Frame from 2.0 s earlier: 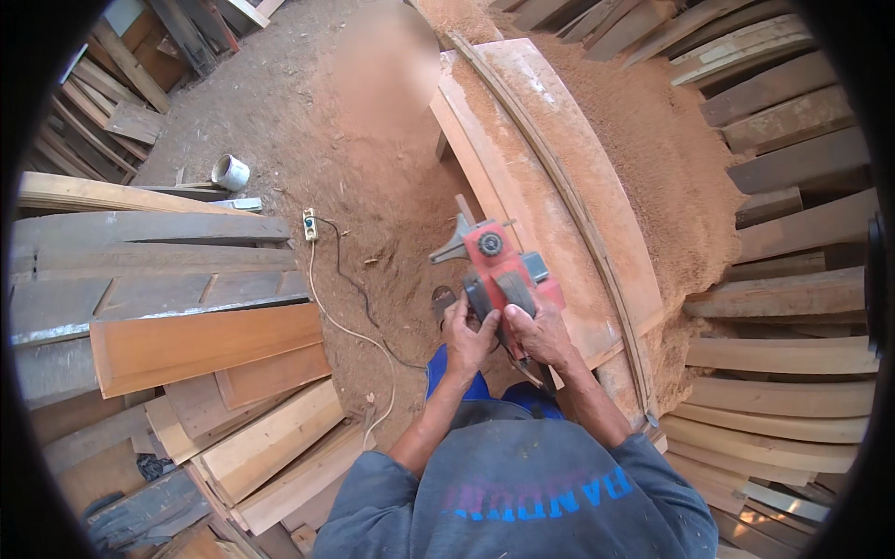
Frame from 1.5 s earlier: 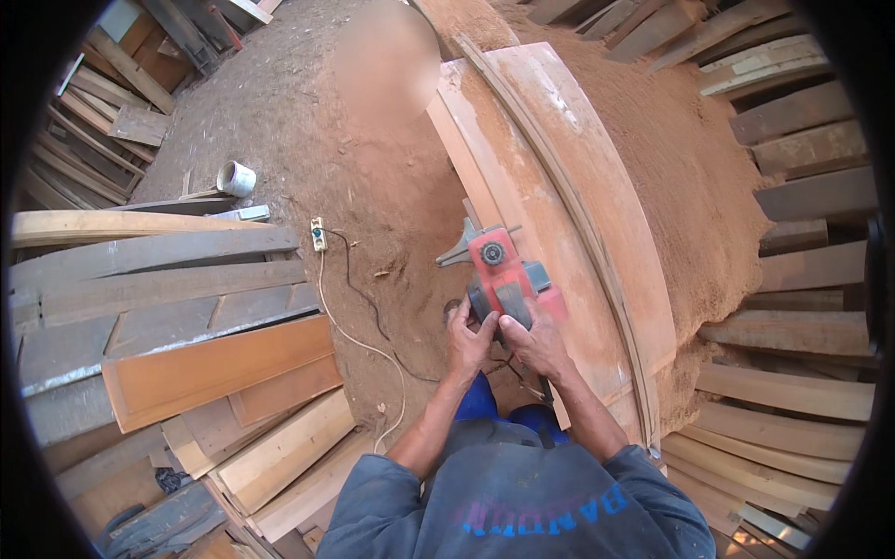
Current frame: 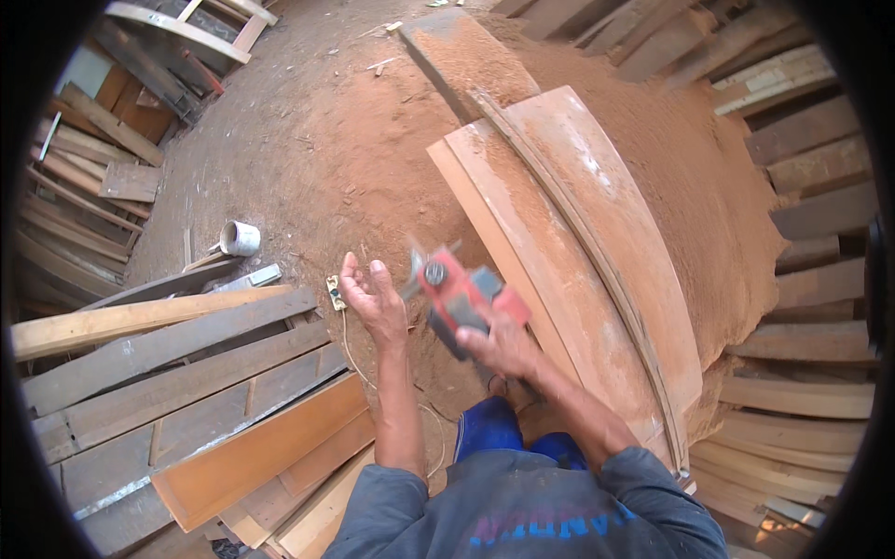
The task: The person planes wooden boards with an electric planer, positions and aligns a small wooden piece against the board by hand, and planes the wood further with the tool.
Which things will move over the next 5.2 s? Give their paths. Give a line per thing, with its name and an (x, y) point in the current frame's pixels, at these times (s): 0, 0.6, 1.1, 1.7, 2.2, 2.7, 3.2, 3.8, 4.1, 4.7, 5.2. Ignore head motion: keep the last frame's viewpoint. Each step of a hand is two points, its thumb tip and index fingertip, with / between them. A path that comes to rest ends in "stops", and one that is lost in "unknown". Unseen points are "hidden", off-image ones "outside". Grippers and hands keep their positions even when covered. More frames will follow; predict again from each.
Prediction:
red electric planer: (459, 298) (545, 432) (563, 470) (527, 419) (548, 426) (592, 452) (556, 384) (479, 246) (468, 307) (554, 461) (569, 482)
left hand: (376, 264)/(351, 258) (542, 327)/(541, 320) (581, 411)/(579, 402) (459, 297)/(460, 294) (536, 445)/(504, 420) (581, 470)/(558, 450) (545, 399)/(530, 378) (463, 261)/(460, 249) (400, 293)/(385, 278) (571, 385)/(567, 373) (588, 447)/(587, 444)
right hand: (459, 336)/(457, 312) (524, 455)/(530, 445) (542, 478)/(547, 476) (521, 441)/(533, 420) (557, 468)/(553, 450) (595, 493)/(595, 475) (560, 426)/(564, 410) (468, 271)/(478, 265) (459, 355)/(471, 335) (535, 475)/(543, 460) (562, 484)/(564, 478)

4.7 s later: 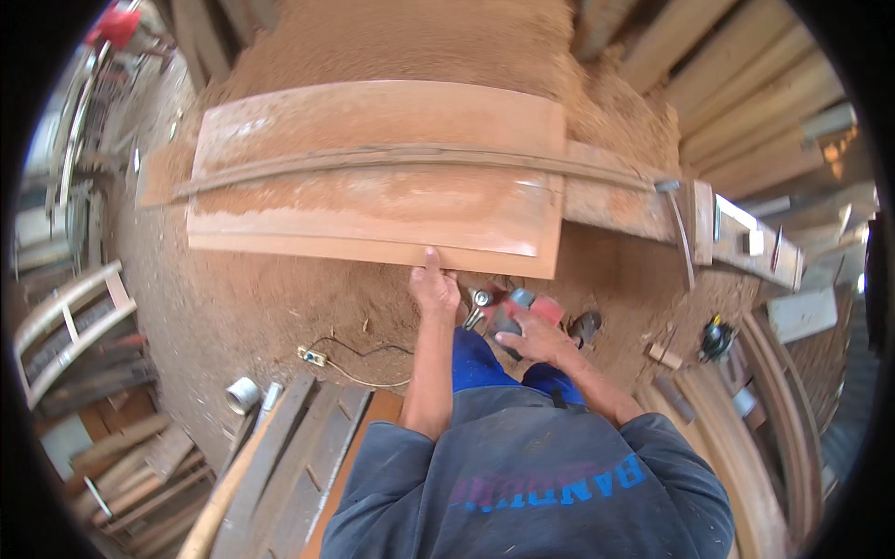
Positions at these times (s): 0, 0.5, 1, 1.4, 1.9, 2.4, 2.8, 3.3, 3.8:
red electric planer: (510, 313) (571, 309) (569, 306) (571, 319) (580, 316) (573, 307) (544, 307) (483, 312) (529, 296)
left hand: (430, 247)/(425, 241) (525, 270)/(527, 267) (501, 193)/(495, 157) (489, 185)/(466, 140) (482, 178)/(453, 130) (488, 190)/(459, 145) (511, 203)/(499, 162) (387, 350)/(368, 351) (540, 322)/(520, 310)
right hand: (498, 343)/(508, 320) (559, 319)/(567, 310) (563, 307)/(564, 301) (566, 321)/(564, 316) (573, 314)/(570, 317) (560, 308)/(562, 307) (526, 325)/(533, 308) (481, 341)/(486, 322) (559, 329)/(547, 303)

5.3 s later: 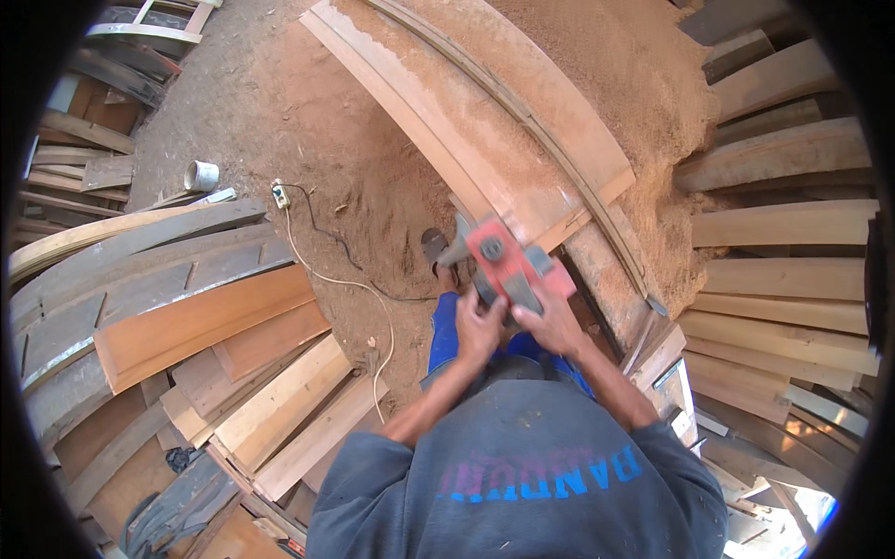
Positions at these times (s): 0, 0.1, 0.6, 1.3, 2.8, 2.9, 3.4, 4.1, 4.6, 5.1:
red electric planer: (509, 273) (517, 277) (430, 170) (331, 90) hidden hidden (507, 289) stops
small grooved wooden block: (660, 355) (660, 355) (660, 355) (660, 355) (660, 355) (660, 355) (660, 355) (653, 340) (659, 288) (438, 228)
left hand: (505, 296)/(498, 281) (508, 309)/(495, 290) (425, 201)/(422, 194) (297, 109)/(292, 117) (410, 133)/(406, 130) (404, 134)/(404, 130) (413, 133)/(413, 137) (523, 287)/(520, 290) (520, 248)/(519, 250) (445, 229)/(441, 216)
right hand: (516, 306)/(520, 289) (522, 325)/(526, 310) (424, 199)/(442, 201) (327, 121)/(344, 113) (506, 299)/(514, 301) (502, 298)/(509, 301) (509, 313)/(506, 316) (632, 357)/(657, 360) (657, 317)/(656, 290) (576, 183)/(575, 180)

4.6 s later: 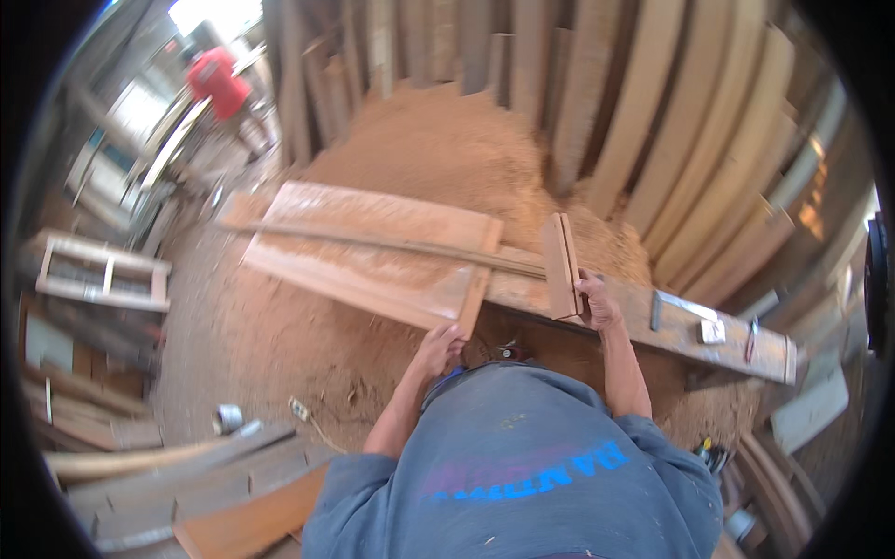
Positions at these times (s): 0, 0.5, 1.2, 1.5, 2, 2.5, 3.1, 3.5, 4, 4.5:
small grooved wooden block: (562, 266) (401, 353) (420, 346) (349, 321) (324, 313) (309, 311) (335, 330) (376, 359) (340, 321) (312, 305)
left hand: (457, 326)/(462, 329) (404, 349)/(399, 345) (417, 341)/(413, 341) (342, 316)/(348, 316) (313, 303)/(322, 307) (300, 300)/(308, 302) (308, 335)/(329, 302) (352, 357)/(383, 337) (326, 318)/(330, 318) (295, 299)/(299, 304)
right hand: (575, 282)/(564, 269) (453, 259)/(455, 258) (424, 257)/(432, 237) (430, 261)/(437, 241) (443, 265)/(446, 243) (443, 263)/(445, 242) (434, 261)/(440, 241) (435, 258)/(441, 239) (372, 237)/(384, 224) (375, 239)/(386, 227)

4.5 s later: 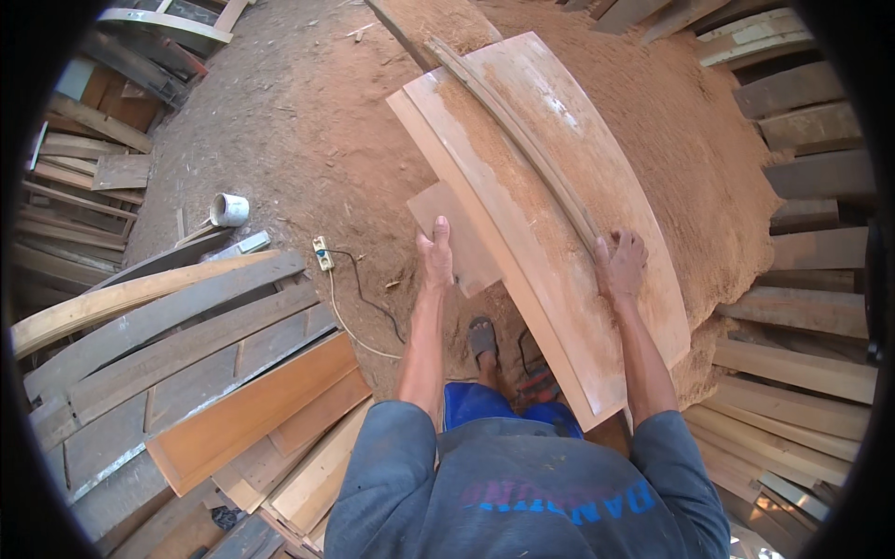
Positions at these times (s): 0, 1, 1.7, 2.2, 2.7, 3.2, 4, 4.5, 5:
small grooved wooden block: (456, 238) (446, 242) (396, 160) (411, 178) (456, 246) (508, 334) (510, 323) (465, 383) (519, 366)
left hand: (441, 219)/(433, 210) (440, 219)/(434, 215) (388, 136)/(387, 142) (402, 159)/(393, 151) (456, 233)/(441, 221) (507, 314)/(484, 296) (508, 313)/(494, 298) (449, 376)/(458, 367) (515, 352)/(505, 330)
right hand: (598, 243)/(616, 235) (597, 244)/(613, 236) (595, 251)/(614, 242) (596, 250)/(614, 239) (597, 240)/(616, 232) (593, 230)/(614, 216) (592, 249)/(613, 225) (604, 405)/(621, 376) (585, 387)/(601, 357)

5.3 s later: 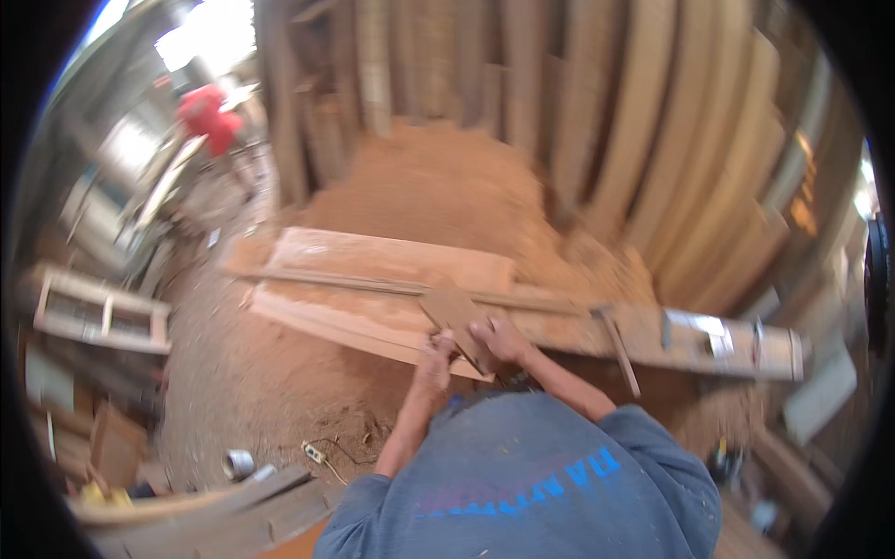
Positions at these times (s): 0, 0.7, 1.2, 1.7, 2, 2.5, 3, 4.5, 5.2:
wide wooden panel: (378, 296) (378, 296) (378, 296) (378, 296) (378, 296) (391, 309) (390, 308) (398, 301) (399, 294)
long narrow wooden strip: (406, 289) (406, 289) (406, 289) (406, 289) (406, 289) (427, 304) (419, 325) (397, 291) (397, 291)
small grooved wooden block: (460, 326) (649, 331) (659, 337) stops
hammer with wooden handle: (618, 345) (618, 345) (618, 345) (634, 327) (631, 323) (637, 353) stops
left hand: (449, 331)/(450, 332) (412, 363)/(414, 363) (415, 368)/(416, 368) (422, 368)/(423, 368) (427, 379)/(426, 380) (389, 372)/(393, 372) (375, 360)/(377, 365) (279, 341)/(270, 343) (328, 389)/(330, 390)
right hand: (472, 326)/(480, 322) (654, 334)/(658, 343) (659, 342)/(673, 342) (624, 345)/(634, 340) (614, 342)/(625, 323) (511, 323)/(523, 296) (515, 353)/(526, 338) (523, 362)/(517, 373) (437, 363)/(437, 372)

